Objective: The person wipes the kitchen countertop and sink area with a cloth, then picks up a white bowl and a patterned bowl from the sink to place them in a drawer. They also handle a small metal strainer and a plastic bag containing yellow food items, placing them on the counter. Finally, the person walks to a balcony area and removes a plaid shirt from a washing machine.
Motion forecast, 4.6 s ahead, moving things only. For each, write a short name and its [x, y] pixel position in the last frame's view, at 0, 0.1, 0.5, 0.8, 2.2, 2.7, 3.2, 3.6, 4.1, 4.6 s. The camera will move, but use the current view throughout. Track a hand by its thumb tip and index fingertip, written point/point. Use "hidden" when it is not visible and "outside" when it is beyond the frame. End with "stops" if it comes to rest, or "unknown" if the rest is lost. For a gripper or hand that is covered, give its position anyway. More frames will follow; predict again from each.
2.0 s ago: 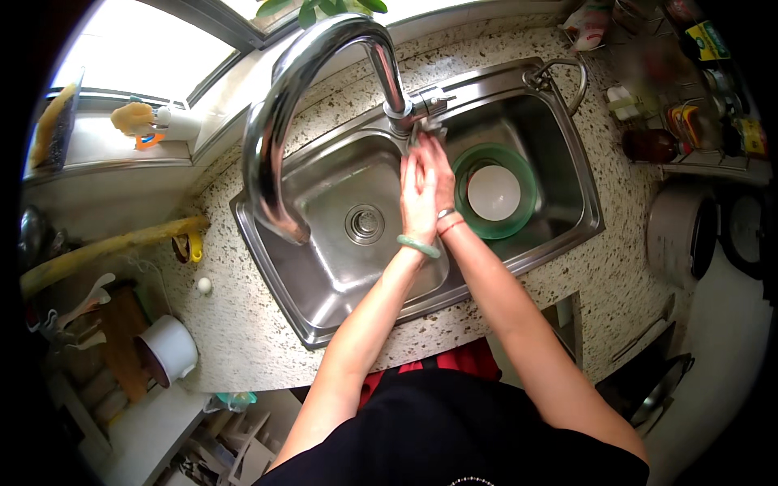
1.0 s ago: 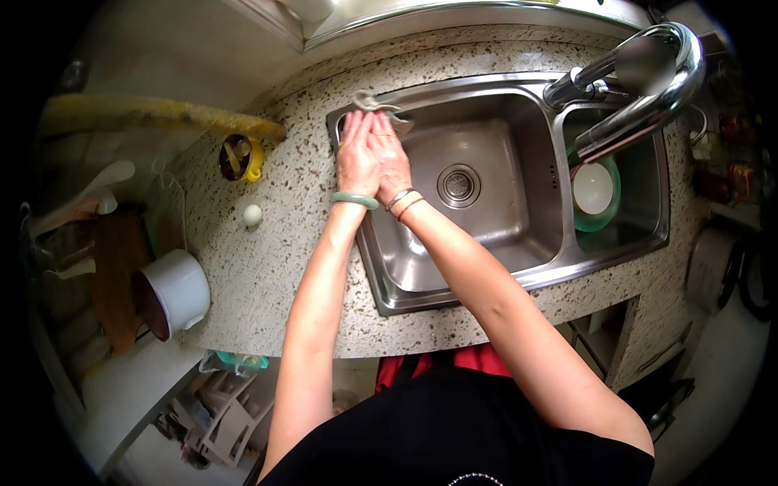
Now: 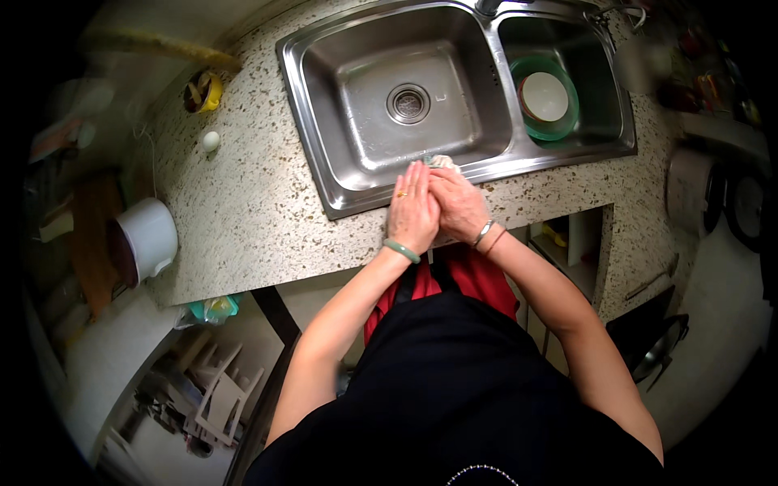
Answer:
pale green cleaning cloth: [435, 165] [462, 157] [527, 151] [449, 167] [261, 86] [242, 203] [243, 250] [321, 235] [454, 185] [471, 179]
left hand: [436, 194]/[428, 164] [458, 189]/[451, 158] [514, 177]/[517, 151] [430, 199]/[431, 170] [272, 99]/[258, 82] [253, 226]/[233, 213] [262, 273]/[241, 268] [350, 261]/[315, 249] [478, 222]/[452, 191] [453, 155]/[436, 136]
right hand: [435, 197]/[429, 179] [456, 192]/[451, 174] [507, 178]/[511, 161] [428, 201]/[427, 183] [272, 128]/[254, 97] [258, 244]/[237, 225] [271, 284]/[254, 276] [346, 276]/[321, 262] [460, 232]/[444, 207] [484, 157]/[468, 159]

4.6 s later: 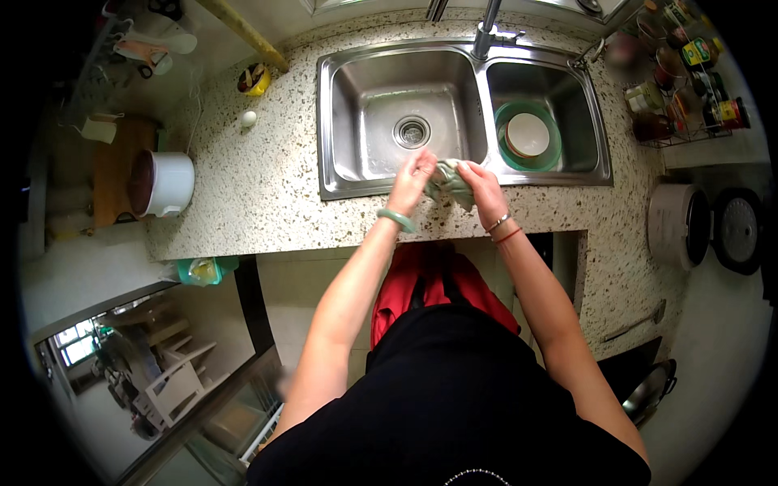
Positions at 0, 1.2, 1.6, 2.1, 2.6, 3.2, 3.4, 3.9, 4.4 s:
pale green cleaning cloth: [449, 183] [375, 142] [355, 154] [389, 165] [392, 154] [397, 132] [397, 142] [397, 133] [388, 143]
left hand: [434, 157]/[427, 148] [378, 128]/[378, 125] [369, 127]/[375, 122] [353, 136]/[357, 132] [355, 134]/[354, 128] [343, 133]/[346, 119] [346, 141]/[343, 121] [337, 113]/[341, 115] [376, 129]/[388, 121]
right hand: [461, 164]/[448, 166] [405, 152]/[410, 140] [400, 155]/[413, 146] [447, 153]/[441, 145] [436, 144]/[460, 114] [463, 116]/[465, 101] [432, 134]/[436, 115] [444, 107]/[445, 115] [444, 114]/[436, 119]

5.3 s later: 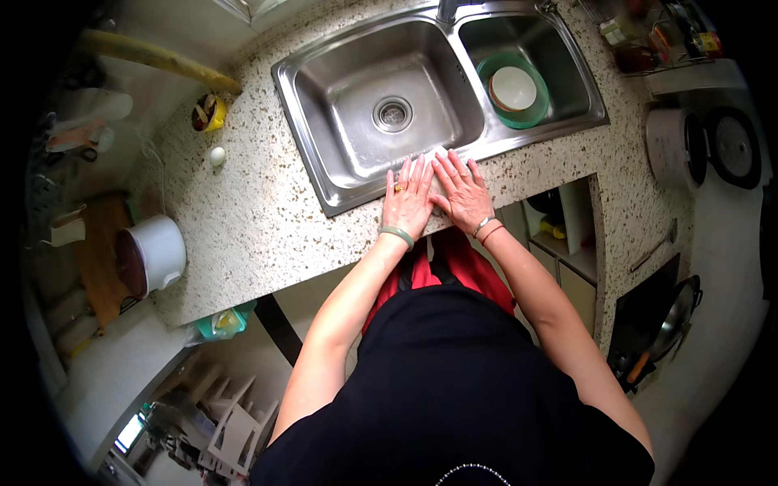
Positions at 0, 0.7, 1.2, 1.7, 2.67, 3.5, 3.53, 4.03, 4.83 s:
white bowl with small red motifs: [513, 89] [513, 89] [513, 89] [506, 94] [504, 62] [439, 28] [439, 28] [471, 103] [567, 336]
left hand: [432, 199]/[429, 163] [397, 158]/[422, 156] [431, 152]/[431, 143] [499, 87]/[467, 81] [484, 63]/[479, 34] [397, 50]/[373, 11] [394, 49]/[371, 10] [444, 106]/[444, 72] [578, 330]/[581, 315]
right hand: [432, 196]/[437, 160] [470, 160]/[446, 155] [480, 149]/[455, 143] [521, 83]/[538, 92] [531, 70]/[530, 53] [480, 42]/[485, 10] [479, 42]/[484, 10] [509, 123]/[500, 99] [578, 363]/[577, 345]

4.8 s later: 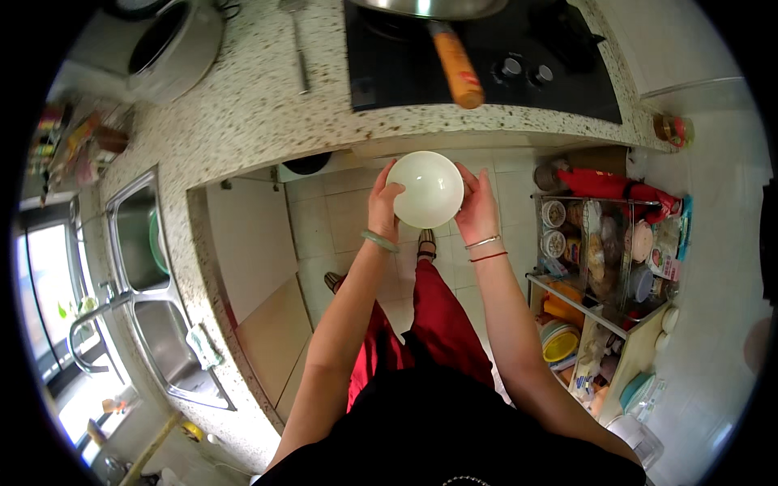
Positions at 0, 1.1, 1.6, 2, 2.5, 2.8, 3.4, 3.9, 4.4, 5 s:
white bowl with small red motifs: [424, 190] [466, 176] [471, 210] [472, 218] [483, 167] [470, 166] [453, 174] hidden hidden hidden
pull-out dish rack drawer: [468, 145] hidden [484, 193] [488, 207] stops
left hand: [399, 184]/[394, 162] [451, 168]/[435, 149] [453, 198]/[444, 195] [449, 210]/[450, 212] [440, 176]/[444, 180] [450, 173]/[456, 181] [428, 168]/[443, 172] [401, 173]/[424, 168] [210, 233]/[223, 189] [156, 263]/[168, 250]
right hand: [484, 168]/[454, 164] [520, 139]/[497, 136] [528, 183]/[508, 186] [494, 208]/[479, 203] [492, 165]/[492, 152] [466, 173]/[471, 152] [444, 171]/[455, 157] [471, 150]/[448, 156] [277, 134]/[244, 152] [160, 206]/[179, 201]

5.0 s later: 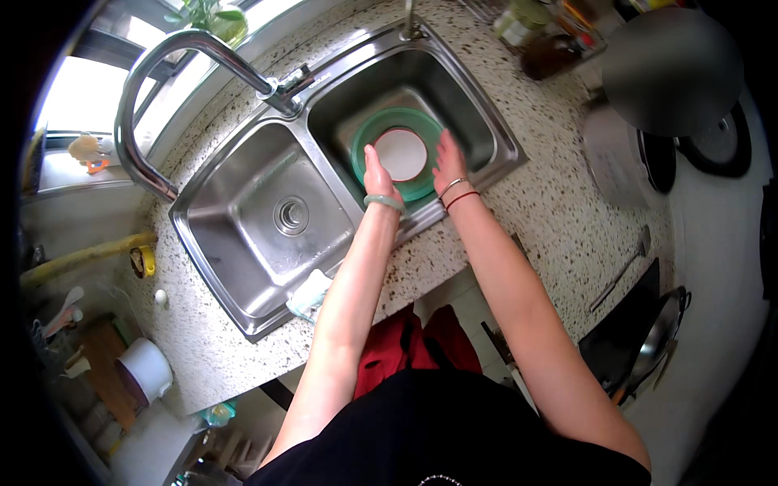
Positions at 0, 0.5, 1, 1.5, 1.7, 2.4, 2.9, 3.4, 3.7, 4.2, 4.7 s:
red-rimmed patterned bowl: [400, 154] [409, 156] [379, 156] [286, 212] [260, 223] [223, 258] [251, 233] [326, 247] [465, 305] [552, 383] [546, 391]
left hand: [367, 144]/[379, 143] [374, 138]/[380, 145] [329, 139]/[348, 137] [230, 213]/[258, 191] [211, 225]/[239, 197] [182, 259]/[202, 220] [202, 230]/[237, 204] [269, 224]/[303, 204] [432, 274]/[448, 251] [552, 364]/[554, 349] [541, 373]/[542, 369]
right hand: [447, 130]/[441, 136] [426, 160]/[420, 153] [409, 155]/[412, 135] [324, 199]/[310, 167] [301, 211]/[279, 182] [261, 247]/[230, 229] [286, 234]/[272, 205] [361, 244]/[353, 225] [492, 309]/[477, 282] [556, 386]/[550, 367] [550, 398]/[542, 389]

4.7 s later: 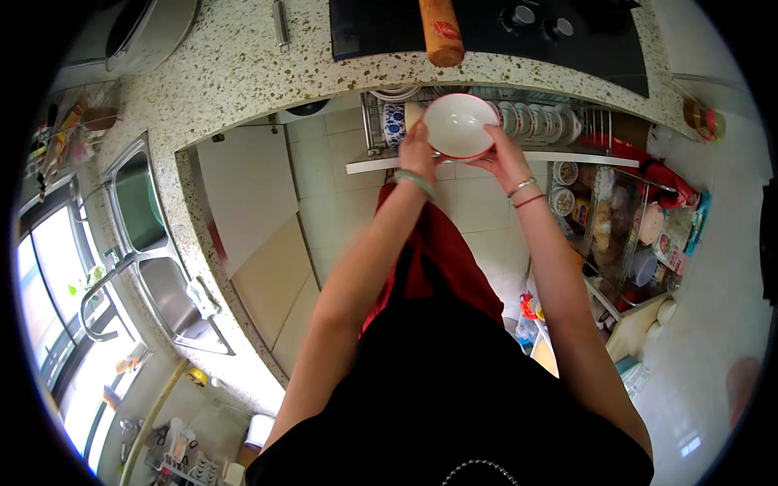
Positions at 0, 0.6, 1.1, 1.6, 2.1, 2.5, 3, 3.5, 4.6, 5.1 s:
red-rimmed patterned bowl: [461, 126] [500, 116] [486, 107] [464, 115] [461, 121] [466, 125] [480, 120] [480, 120] hidden hidden
pull-out dish rack drawer: [495, 157] [495, 157] [495, 157] [495, 157] [495, 157] [495, 157] [495, 157] [499, 153] [473, 92] [422, 94]
left hand: [421, 121]/[430, 115] [437, 97]/[442, 101] [454, 89]/[461, 99] [432, 89]/[440, 95] [439, 97]/[446, 106] [451, 100]/[461, 110] [439, 130]/[456, 138] [427, 153]/[432, 156] [434, 91]/[437, 87] [351, 116]/[363, 105]
right hand: [488, 125]/[475, 127] [506, 112]/[519, 103] [479, 113]/[488, 96] [456, 105]/[460, 91] [453, 112]/[471, 106] [458, 114]/[477, 109] [537, 142]/[522, 140] [545, 149]/[514, 153] [554, 102]/[517, 83] [446, 101]/[415, 102]

